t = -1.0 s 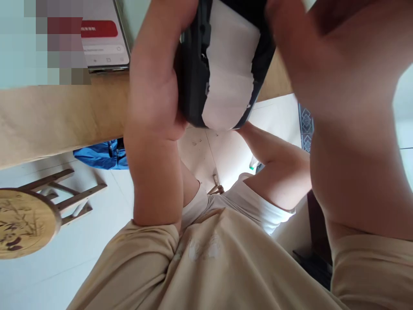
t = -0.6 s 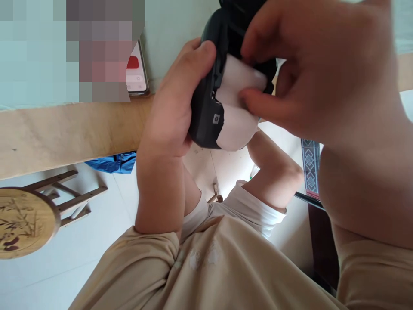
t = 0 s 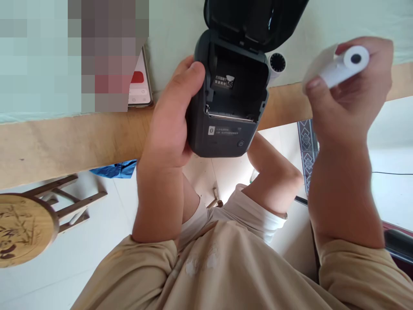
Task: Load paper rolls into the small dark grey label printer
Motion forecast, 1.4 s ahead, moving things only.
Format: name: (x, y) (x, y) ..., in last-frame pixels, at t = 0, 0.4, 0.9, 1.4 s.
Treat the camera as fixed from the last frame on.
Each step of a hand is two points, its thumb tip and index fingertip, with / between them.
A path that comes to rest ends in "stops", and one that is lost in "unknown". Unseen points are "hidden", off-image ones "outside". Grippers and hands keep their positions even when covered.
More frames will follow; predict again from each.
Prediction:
small dark grey label printer: (229, 99) (225, 95) (221, 91) (224, 97)
thick white paper roll with narrow core: (336, 69) (312, 65) hidden hidden
thin white paper roll with wide black core: (275, 68) (275, 68) (265, 67) (249, 64)
left hand: (201, 50)/(224, 75) (178, 33)/(209, 76) (166, 27)/(212, 66) (171, 18)/(213, 65)
right hand: (304, 81)/(329, 57) (307, 78)/(340, 35) unknown

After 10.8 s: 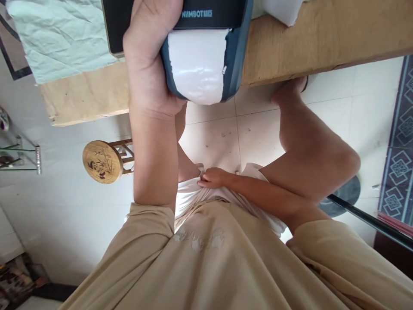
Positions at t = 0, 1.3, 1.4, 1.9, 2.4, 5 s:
small dark grey label printer: (206, 39) outside (195, 1) outside outside outside
thin white paper roll with wide black core: (197, 60) (196, 55) (196, 61) (181, 51) outside hidden
right hand: (195, 175)/(196, 166) outside (220, 1)/outside unknown

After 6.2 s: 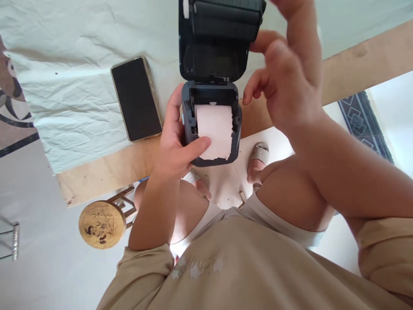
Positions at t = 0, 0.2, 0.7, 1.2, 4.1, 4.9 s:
small dark grey label printer: (212, 116) (213, 119) (212, 121) (221, 119) (219, 104) (210, 100)
thin white paper roll with wide black core: (214, 123) (217, 146) (215, 152) (231, 149) (228, 103) (305, 47)
left hand: (210, 140)/(189, 85) (210, 141)/(186, 87) (205, 129)/(200, 104) unknown
right hand: (267, 41)/outside (265, 44)/(248, 34) (215, 139)/(211, 87) (235, 130)/(223, 77) (231, 100)/(226, 80) (280, 45)/(285, 40)

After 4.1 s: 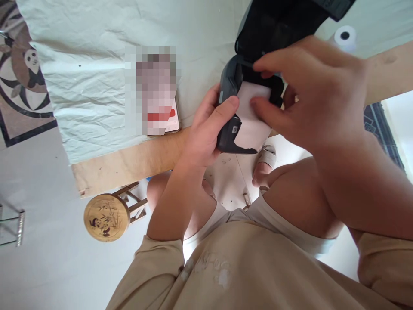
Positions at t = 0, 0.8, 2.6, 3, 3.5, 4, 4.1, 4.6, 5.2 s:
small dark grey label printer: (248, 102) (239, 97) (243, 99) (243, 103) (246, 99) (244, 99) (253, 94) (250, 100) (248, 102)
thick white paper roll with narrow core: (343, 40) hidden (282, 60) (250, 91) (251, 100) (250, 104) (252, 112) (249, 138) (250, 138)
thin white paper roll with wide black core: (254, 102) (347, 47) hidden hidden (279, 81) stops
left hand: (236, 91)/(241, 87) (215, 82)/(236, 89) (225, 85)/(230, 86) (230, 88)/(232, 82) (247, 113)/(232, 75) (248, 115)/(233, 78) (248, 117)/(235, 78) (248, 102)/(244, 91) (212, 83)/(238, 82)
right hand: (259, 98)/(254, 78) (325, 43)/(327, 38) (272, 97)/(274, 54) (277, 93)/(276, 94) (273, 103)/(275, 77) (299, 58)/outside (300, 62)/(323, 2) (258, 118)/(255, 92) (261, 120)/(262, 77)

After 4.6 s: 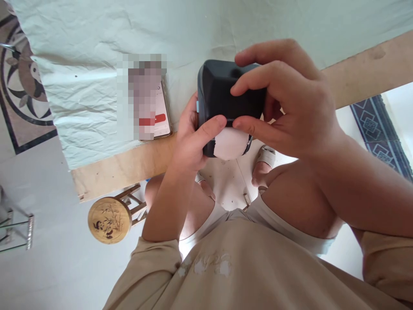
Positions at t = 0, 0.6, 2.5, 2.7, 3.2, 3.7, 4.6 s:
thick white paper roll with narrow core: (230, 142) (233, 141) (365, 27) (318, 52) (328, 51) stops
thin white paper roll with wide black core: (267, 82) (267, 82) (267, 82) (267, 82) (268, 75) (309, 47) (232, 109)
left hand: (227, 107)/(224, 96) (193, 90)/(218, 88) (205, 93)/(217, 73) (205, 93)/(216, 81) (206, 93)/(219, 87) (215, 97)/(216, 82) (232, 115)/(220, 87)
right hand: (239, 122)/(234, 97) (244, 123)/(240, 83) (310, 58)/(324, 27) (303, 68)/(328, 16) (262, 95)/(255, 55) (277, 84)/outside (245, 132)/(252, 130)

